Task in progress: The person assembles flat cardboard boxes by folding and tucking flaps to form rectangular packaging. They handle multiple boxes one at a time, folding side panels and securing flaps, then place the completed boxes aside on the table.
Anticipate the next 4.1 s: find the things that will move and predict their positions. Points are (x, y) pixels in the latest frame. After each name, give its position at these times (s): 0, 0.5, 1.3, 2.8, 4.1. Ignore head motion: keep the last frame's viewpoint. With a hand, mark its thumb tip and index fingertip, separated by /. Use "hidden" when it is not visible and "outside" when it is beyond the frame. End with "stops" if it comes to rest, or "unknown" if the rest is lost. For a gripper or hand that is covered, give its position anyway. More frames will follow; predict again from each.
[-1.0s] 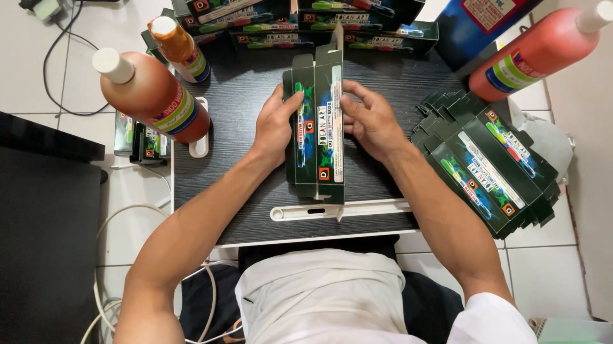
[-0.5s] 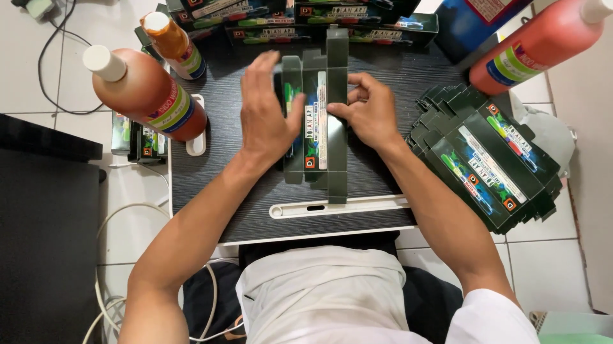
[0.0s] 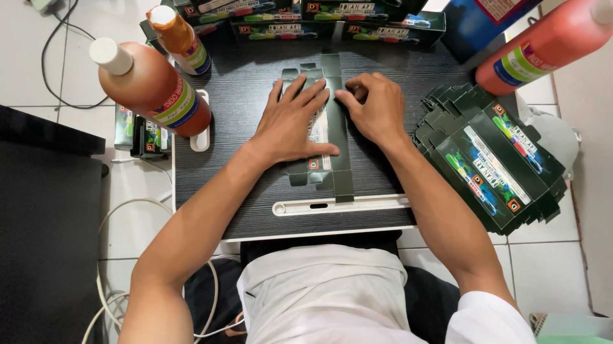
left hand: (338, 155)/(329, 90) (337, 167)/(326, 87) (341, 167)/(326, 92) (341, 176)/(326, 92) (336, 176)/(327, 89)
right hand: (336, 92)/(346, 88) (328, 79)/(356, 84) (336, 121)/(358, 126) (339, 162)/(359, 137) (329, 93)/(364, 99)

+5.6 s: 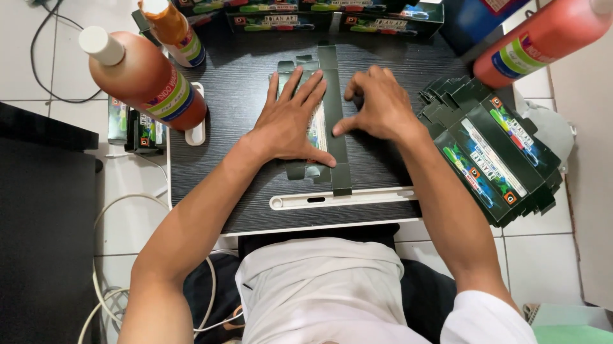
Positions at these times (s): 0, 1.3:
left hand: (340, 169)/(324, 84) (328, 112)/(292, 54)
right hand: (332, 138)/(350, 99) (327, 70)/(357, 78)

